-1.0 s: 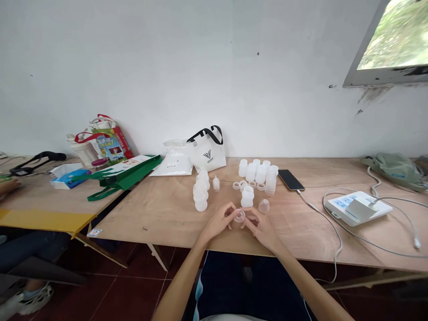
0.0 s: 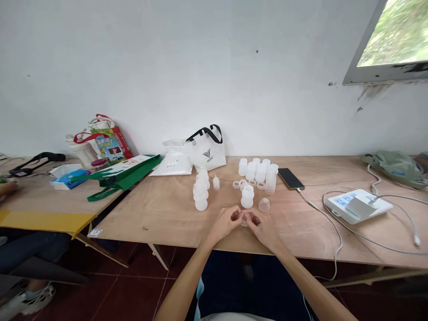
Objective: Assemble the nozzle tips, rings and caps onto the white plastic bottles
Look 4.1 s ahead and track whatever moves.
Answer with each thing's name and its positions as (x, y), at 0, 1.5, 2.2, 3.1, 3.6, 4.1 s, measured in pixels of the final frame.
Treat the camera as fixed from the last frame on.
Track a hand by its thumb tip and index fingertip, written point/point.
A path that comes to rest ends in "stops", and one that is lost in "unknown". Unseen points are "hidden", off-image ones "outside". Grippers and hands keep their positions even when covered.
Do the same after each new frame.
white plastic ring: (243, 215) (241, 217) (244, 217) (244, 213) (242, 212) (232, 210)
clear nozzle tip: (244, 221) (242, 221) (244, 222) (244, 217) (241, 209) (231, 207)
left hand: (245, 216)/(241, 222) (240, 219)/(235, 221) (245, 217)/(237, 225) (247, 217)/(241, 219) (247, 219)/(248, 209) (237, 218)/(236, 208)
right hand: (245, 215)/(241, 217) (243, 221)/(237, 219) (246, 217)/(241, 220) (245, 215)/(243, 211) (247, 215)/(245, 213) (264, 198)/(264, 183)

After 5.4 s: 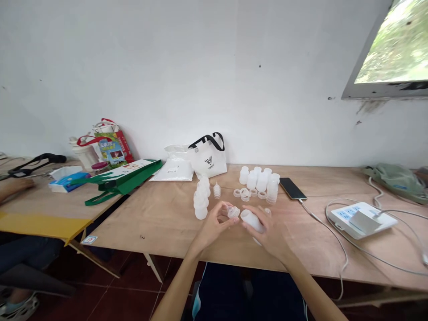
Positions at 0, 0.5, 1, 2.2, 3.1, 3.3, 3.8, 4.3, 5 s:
white plastic ring: (233, 213) (239, 224) (243, 225) (257, 222) (277, 213) (264, 219) (252, 228) (250, 227) (240, 226)
clear nozzle tip: (232, 210) (236, 223) (238, 222) (251, 216) (272, 209) (259, 216) (245, 225) (243, 224) (233, 223)
white plastic bottle: (253, 222) (249, 235) (254, 233) (271, 236) (292, 224) (278, 228) (267, 240) (266, 235) (258, 239)
clear plastic cap: (267, 212) (267, 212) (267, 212) hidden (255, 207) (249, 215) (243, 225) (241, 224) (233, 223)
left hand: (240, 220)/(235, 212) (250, 229)/(238, 224) (248, 235)/(246, 220) (247, 221)/(248, 218) (260, 208)/(255, 203) (254, 215)/(249, 208) (258, 232)/(249, 223) (255, 230)/(245, 224) (251, 235)/(240, 220)
right hand: (245, 223)/(244, 208) (241, 236)/(244, 231) (245, 236)/(254, 229) (259, 234)/(254, 218) (278, 216)/(274, 207) (265, 225)/(265, 218) (262, 222)/(259, 228) (258, 228)/(257, 230) (260, 228)/(250, 223)

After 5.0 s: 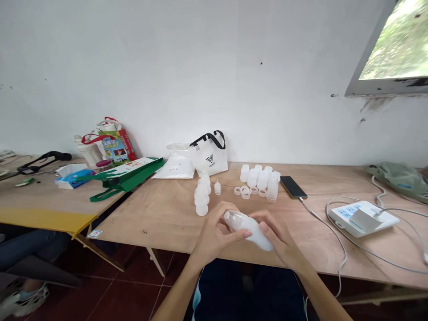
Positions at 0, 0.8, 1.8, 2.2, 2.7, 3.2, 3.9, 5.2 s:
white plastic bottle: (256, 235) (195, 183) (198, 183) hidden hidden hidden hidden hidden
clear plastic cap: (232, 218) (191, 171) (197, 174) hidden hidden hidden hidden hidden
left hand: (249, 230)/(239, 216) (195, 172)/(189, 164) (200, 179)/(199, 171) (180, 171)/(177, 169) (251, 220)/(233, 230) (240, 203)/(237, 190) (246, 189)/(247, 181) (248, 202)/(248, 202)
right hand: (259, 224)/(249, 219) (272, 207)/(261, 201) (267, 209)/(260, 203) (279, 200)/(276, 195) (277, 204)/(290, 186) (269, 209)/(277, 192) (268, 214)/(264, 209) (267, 216)/(263, 213)

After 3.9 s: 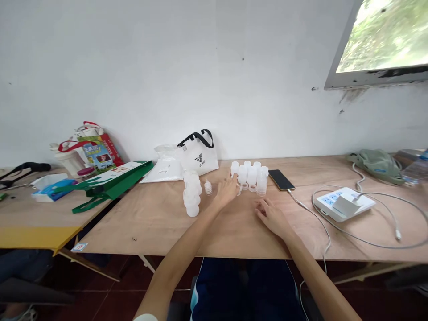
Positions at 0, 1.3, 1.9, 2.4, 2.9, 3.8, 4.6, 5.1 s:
white plastic ring: hidden hidden (236, 220) (229, 227) (227, 227) (231, 227) (237, 219) (237, 219)
white plastic ring: hidden (237, 190) (233, 208) (223, 216) (223, 216) (229, 215) (235, 208) (235, 208)
white plastic bottle: (235, 169) (235, 169) (235, 169) (235, 169) (234, 170) (238, 203) (246, 201) (246, 201)
white plastic bottle: (242, 175) (242, 175) (242, 175) (242, 175) (243, 186) (245, 214) (250, 217) (250, 217)
left hand: (236, 186)/(237, 178) (239, 199)/(239, 199) (237, 218)/(234, 225) (229, 233)/(228, 233) (230, 237)/(229, 232) (235, 233)/(233, 232) (231, 204)/(231, 202) (215, 190)/(212, 175)
right hand: (258, 209)/(255, 204) (257, 211)/(254, 209) (257, 210)/(253, 209) (241, 197)/(240, 186) (236, 172)/(235, 167) (257, 208)/(251, 212) (263, 209)/(254, 207) (275, 202)/(268, 193)

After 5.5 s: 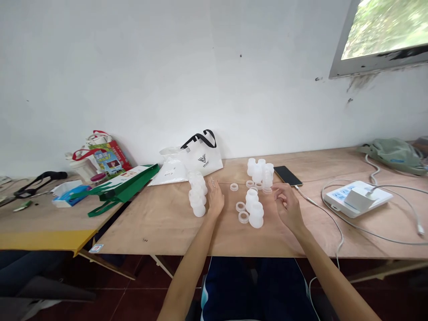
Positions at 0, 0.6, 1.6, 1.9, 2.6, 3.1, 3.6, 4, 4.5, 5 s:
clear nozzle tip: hidden hidden (224, 184) (223, 183) (227, 185) (230, 201) (228, 205) stops
clear nozzle tip: hidden hidden (223, 182) (222, 181) (226, 182) (229, 199) (226, 203) (226, 216) (229, 220) (229, 220)
left hand: (218, 195)/(217, 179) (224, 192)/(228, 183) (223, 188)/(226, 181) (222, 186)/(224, 180) (228, 185)/(229, 178) (231, 203)/(234, 199) (229, 206)/(232, 202) (231, 219)/(232, 214) (230, 213)/(229, 214) (225, 206)/(224, 220)
right hand: (278, 200)/(271, 190) (278, 200)/(271, 191) (274, 203)/(265, 193) (273, 204)/(264, 194) (273, 205)/(264, 195) (272, 206)/(262, 197) (272, 206)/(261, 197) (271, 206)/(260, 199) (272, 200)/(266, 191) (263, 181)/(267, 168)

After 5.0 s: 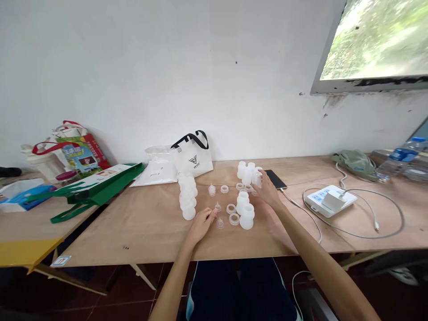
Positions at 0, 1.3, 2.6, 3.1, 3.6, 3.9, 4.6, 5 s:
clear plastic cap: (257, 179) (260, 203) stops
clear plastic cap: (257, 176) (262, 200) (266, 226) (265, 216) (264, 219) (263, 219) (259, 220) (259, 220)
left hand: (217, 209)/(214, 223) (218, 211)/(217, 224) (209, 216)/(218, 198) (210, 218)/(223, 206) (209, 215)/(219, 207) (210, 216)/(220, 209) (211, 216)/(219, 213) (210, 217)/(220, 214)
right hand: (253, 184)/(257, 171) (257, 204)/(263, 197) (272, 218)/(263, 217) (266, 222)/(262, 212) (272, 208)/(271, 208) (269, 209)/(260, 196) (266, 217)/(252, 204) (268, 220)/(256, 204)

